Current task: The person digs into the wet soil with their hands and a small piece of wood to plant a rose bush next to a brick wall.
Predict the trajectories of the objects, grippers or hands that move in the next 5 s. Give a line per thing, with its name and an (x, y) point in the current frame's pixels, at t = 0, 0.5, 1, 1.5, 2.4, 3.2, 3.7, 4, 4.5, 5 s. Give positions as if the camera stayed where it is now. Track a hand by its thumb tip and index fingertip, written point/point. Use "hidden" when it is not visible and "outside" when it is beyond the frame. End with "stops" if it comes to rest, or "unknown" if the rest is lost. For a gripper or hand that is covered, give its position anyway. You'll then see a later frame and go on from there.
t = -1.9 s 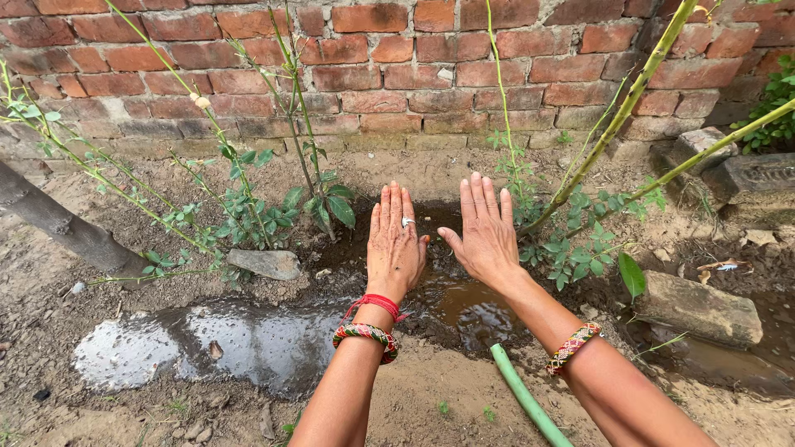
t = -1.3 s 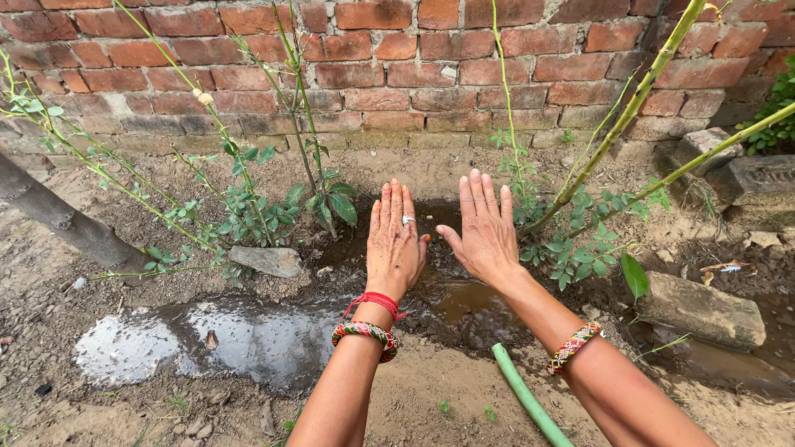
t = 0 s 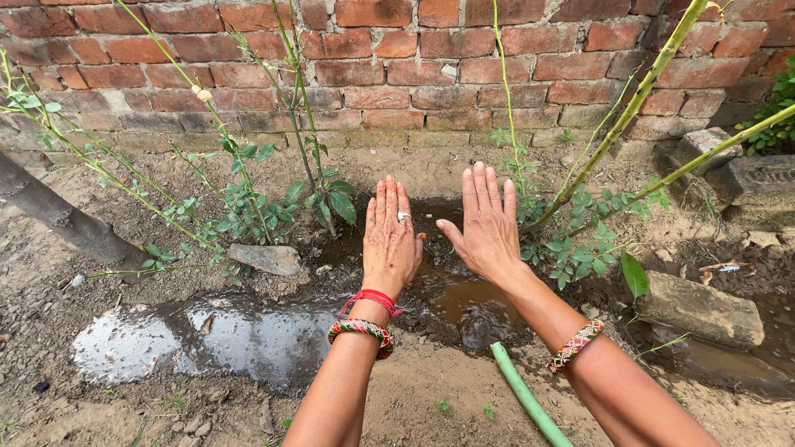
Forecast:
green garden hose: (525, 397) (525, 397) (525, 397) (525, 397) (525, 397) (523, 396) (581, 361) (641, 328) (671, 346) (721, 327)
left hand: (422, 234)/(396, 184) (421, 235)/(394, 184) (420, 232)/(394, 184) (432, 255)/(423, 212) (473, 302)/(466, 266) (482, 335)/(470, 318) (541, 331)/(517, 325) (621, 321)/(621, 319) (663, 315)/(641, 326) (714, 331)/(694, 332)
right hand: (438, 221)/(472, 171) (438, 221)/(471, 170) (443, 224)/(470, 171) (462, 249)/(477, 205) (495, 328)/(504, 284) (506, 354)/(504, 323) (543, 313)/(568, 275) (587, 269)/(610, 235) (633, 269)/(616, 275) (675, 235)/(654, 247)

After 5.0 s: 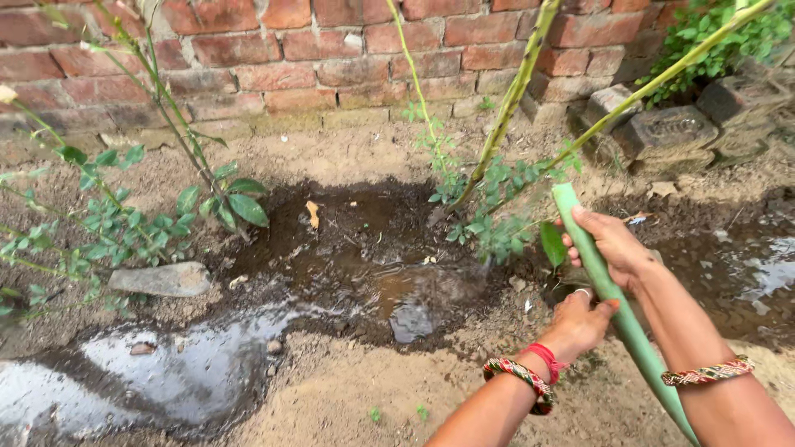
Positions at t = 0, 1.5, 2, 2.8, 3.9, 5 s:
green garden hose: (617, 305) (581, 340) (537, 324) (534, 324) (522, 326) (512, 317)
left hand: (616, 303)/(600, 304) (561, 279)/(550, 281) (528, 302)/(517, 298) (449, 299)/(441, 298) (482, 343)/(474, 343) (402, 302)/(392, 292)
right hand: (576, 211)/(560, 224) (560, 300)/(553, 309) (518, 263)/(502, 276) (513, 289)/(510, 278) (503, 298)/(500, 286) (503, 309)/(504, 292)

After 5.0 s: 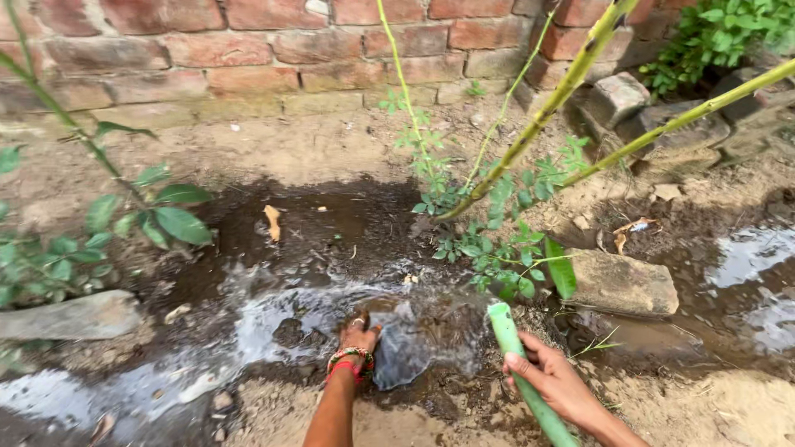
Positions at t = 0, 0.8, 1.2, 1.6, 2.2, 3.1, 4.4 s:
green garden hose: (525, 379) (539, 402) (547, 409) (538, 390) (548, 396) (529, 400) (519, 407)
left hand: (381, 328)/(369, 314) (475, 387)/(473, 384) (498, 424)/(498, 404) (475, 335)/(468, 316) (515, 384)/(511, 387) (417, 363)/(405, 347) (433, 413)/(432, 395)
right hand: (511, 361)/(508, 332) (515, 364)/(507, 337) (518, 366)/(512, 339) (519, 360)/(511, 335) (526, 363)/(513, 343) (504, 367)/(506, 341) (494, 378)/(490, 351)

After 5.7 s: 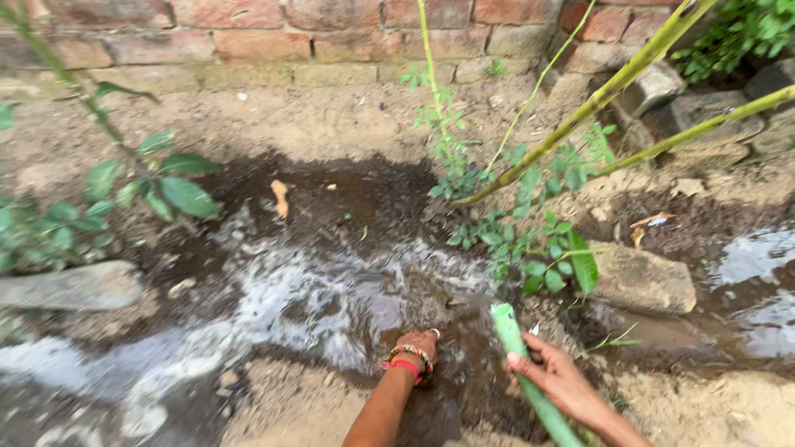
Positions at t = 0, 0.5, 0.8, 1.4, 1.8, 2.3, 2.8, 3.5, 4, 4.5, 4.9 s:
green garden hose: (529, 382) (533, 399) (529, 391) (521, 379) (522, 387) (526, 409) (535, 411) (632, 377) (657, 373) (615, 385) (600, 390)
left hand: (429, 345)/(431, 339) (427, 416)/(427, 390) (421, 383)/(394, 390) (331, 325)/(322, 314) (370, 356)/(360, 350) (383, 415)/(383, 390) (459, 298)/(472, 294) (484, 251)/(483, 254) (550, 275)/(547, 270) (565, 285)/(565, 272) (577, 301)/(565, 279)
right hand: (511, 361)/(507, 333) (509, 369)/(504, 340) (509, 370)/(505, 343) (510, 369)/(512, 344) (506, 369)/(504, 341) (500, 384)/(498, 351) (505, 378)/(502, 346) (603, 301)/(590, 277) (620, 263)/(599, 273) (593, 281)/(573, 278) (585, 261)/(564, 276)

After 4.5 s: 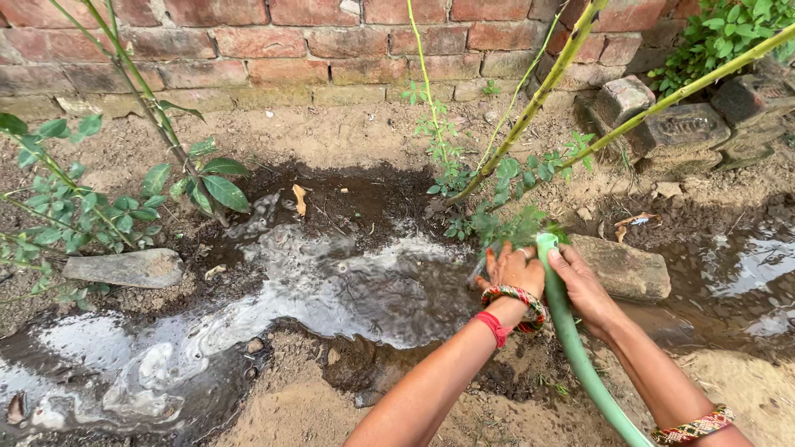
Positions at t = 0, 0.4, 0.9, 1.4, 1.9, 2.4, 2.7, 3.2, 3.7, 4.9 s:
green garden hose: (570, 341) (560, 349) (587, 340) (577, 349) (564, 353) (556, 359) (604, 344) (628, 249) (624, 245) (600, 299)
left hand: (532, 261)/(533, 252) (541, 274)/(533, 258) (585, 283)/(578, 270) (549, 247)/(585, 266) (524, 250)/(533, 254) (525, 250)/(516, 267) (520, 254)/(527, 254) (500, 274)/(508, 279) (520, 275)/(525, 274) (488, 272)/(490, 273)
right hand: (549, 253)/(537, 255) (543, 237)/(529, 252) (568, 209)/(564, 225) (558, 208)/(552, 227) (541, 261)/(539, 250) (530, 288)/(526, 290) (580, 257)/(560, 277) (609, 201)/(589, 226) (605, 194)/(586, 217) (570, 226)/(559, 246)

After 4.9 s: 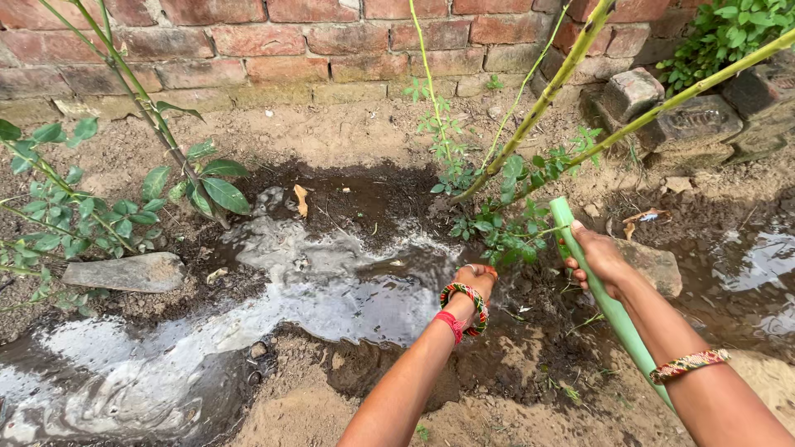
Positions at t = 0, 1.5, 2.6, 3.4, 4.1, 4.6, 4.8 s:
green garden hose: (607, 299) (556, 349) (536, 340) (538, 352) (532, 352) stops
left hand: (491, 272)/(493, 273) (560, 299)/(553, 304) (539, 309)/(539, 313) (544, 309)/(545, 312) (538, 310)/(538, 314) stops
right hand: (575, 225)/(564, 245) (542, 333)/(528, 340) (498, 315)/(500, 293) (538, 332)/(530, 316) (548, 327)/(545, 325) (514, 316)/(510, 315) (537, 344)/(538, 329)

